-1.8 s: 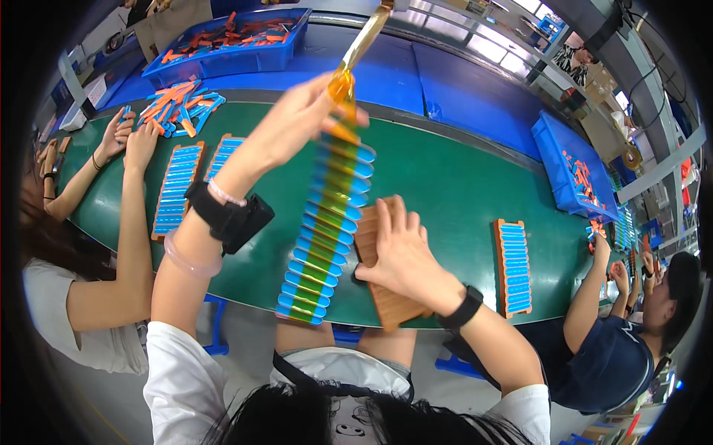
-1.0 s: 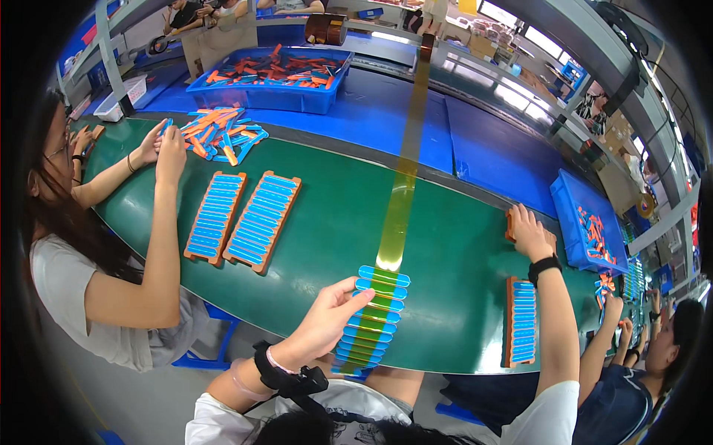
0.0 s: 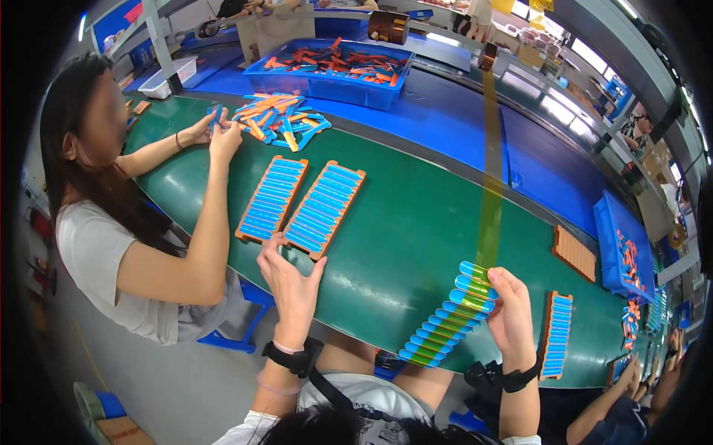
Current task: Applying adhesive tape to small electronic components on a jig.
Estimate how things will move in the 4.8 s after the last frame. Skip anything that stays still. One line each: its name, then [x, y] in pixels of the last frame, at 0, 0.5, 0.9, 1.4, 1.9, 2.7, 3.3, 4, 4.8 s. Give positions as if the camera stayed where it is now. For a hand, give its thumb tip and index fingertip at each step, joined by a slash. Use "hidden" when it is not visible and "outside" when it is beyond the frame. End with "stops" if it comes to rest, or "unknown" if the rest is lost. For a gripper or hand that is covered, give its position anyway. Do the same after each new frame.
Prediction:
yellow tape strip with blue components: [455, 314] [459, 316] [453, 335] [423, 388] [430, 388] [432, 385] [437, 384] [451, 350] [457, 311]
orange grooved jig tray: [324, 209] [357, 234] [372, 243] [433, 302] [445, 306] [466, 313] stops
left hand: [321, 263]/[277, 239] [364, 289]/[308, 250] [359, 299]/[336, 252] [401, 360]/[406, 315] unknown
right hand: [494, 271]/[484, 276] [500, 274]/[491, 282] [483, 321]/[481, 326] [429, 389]/[433, 383] [444, 383]/[456, 377] [443, 380]/[460, 378] [450, 379]/[465, 379] [460, 353]/[471, 346] [472, 273]/[485, 267]

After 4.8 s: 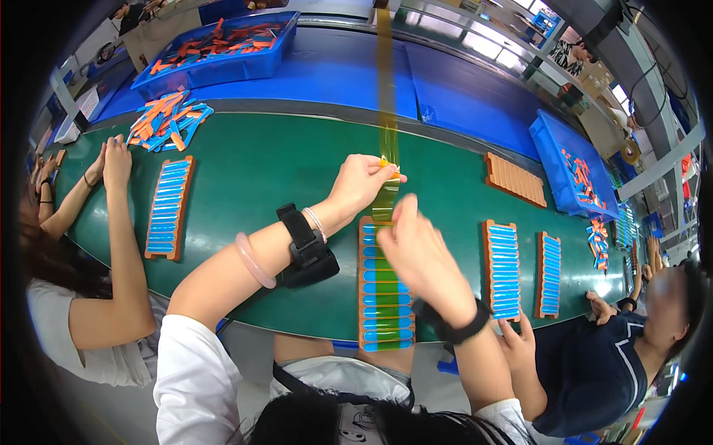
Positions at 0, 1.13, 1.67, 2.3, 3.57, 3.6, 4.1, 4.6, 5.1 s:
yellow tape strip with blue components: [385, 273] [319, 265] [290, 261] [302, 259] [328, 275] [328, 276] [331, 270] [370, 282] [382, 348]
orange grooved jig tray: [385, 284] [385, 284] [315, 205] [267, 181] [121, 208] stops
orange grooved jig tray: [502, 270] [502, 270] [502, 270] [502, 270] [480, 269] [478, 269] [369, 253] stops
left hand: [394, 167]/[396, 174] [300, 179]/[341, 198] [265, 193]/[303, 197] [280, 217]/[314, 213] [313, 209]/[329, 208] [314, 209]/[330, 209] [319, 205]/[336, 212] [369, 215]/[372, 221] [369, 354]/[367, 348]
right hand: [386, 228]/[402, 217] [412, 329]/[453, 278] [363, 208]/[335, 162] [305, 193]/[257, 167] [474, 322]/[516, 294] [471, 324]/[512, 295] [384, 319]/[419, 280] [388, 216]/[380, 221] [389, 357]/[387, 355]

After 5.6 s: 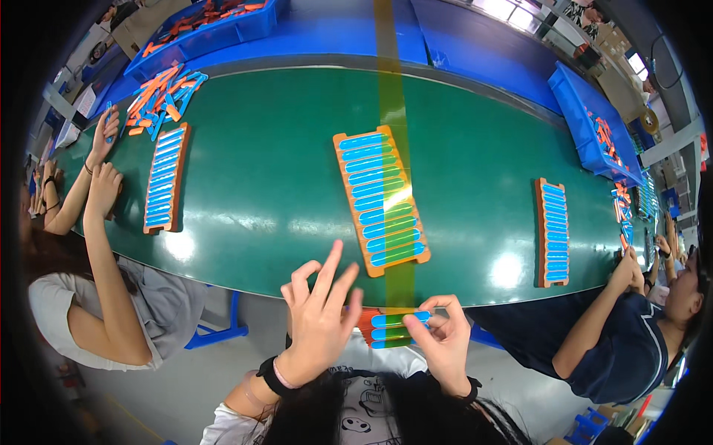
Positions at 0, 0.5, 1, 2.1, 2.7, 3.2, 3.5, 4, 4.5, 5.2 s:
yellow tape strip with blue components: [397, 327] [395, 331] [396, 329] [401, 289] [395, 233] [398, 237] [402, 226] [313, 227] [332, 231] [309, 239]
orange grooved jig tray: [381, 200] [384, 225] [394, 230] [392, 231] [392, 231] [392, 231] [394, 237] [393, 139] [536, 128] [531, 122]
orange grooved jig tray: [553, 233] [553, 233] [553, 233] [553, 233] [553, 233] [553, 233] [553, 233] [553, 233] [553, 233] [484, 247]
left hand: [355, 302]/[343, 257] [364, 312]/[352, 261] [364, 325]/[357, 271] [373, 323]/[388, 313] [399, 102]/[404, 113] [410, 123]/[361, 93] [380, 68]/[402, 78] [296, 131]/[314, 138] [331, 160]/[342, 164] [304, 162]/[318, 170]
right hand: [406, 321]/[423, 307] [409, 323]/[424, 310] [409, 314]/[429, 302] [412, 282]/[424, 267] [396, 233]/[411, 218] [444, 173]/[453, 157] [431, 222]/[441, 189] [371, 162]/[344, 117] [522, 165]/[527, 117] [456, 302]/[526, 271]

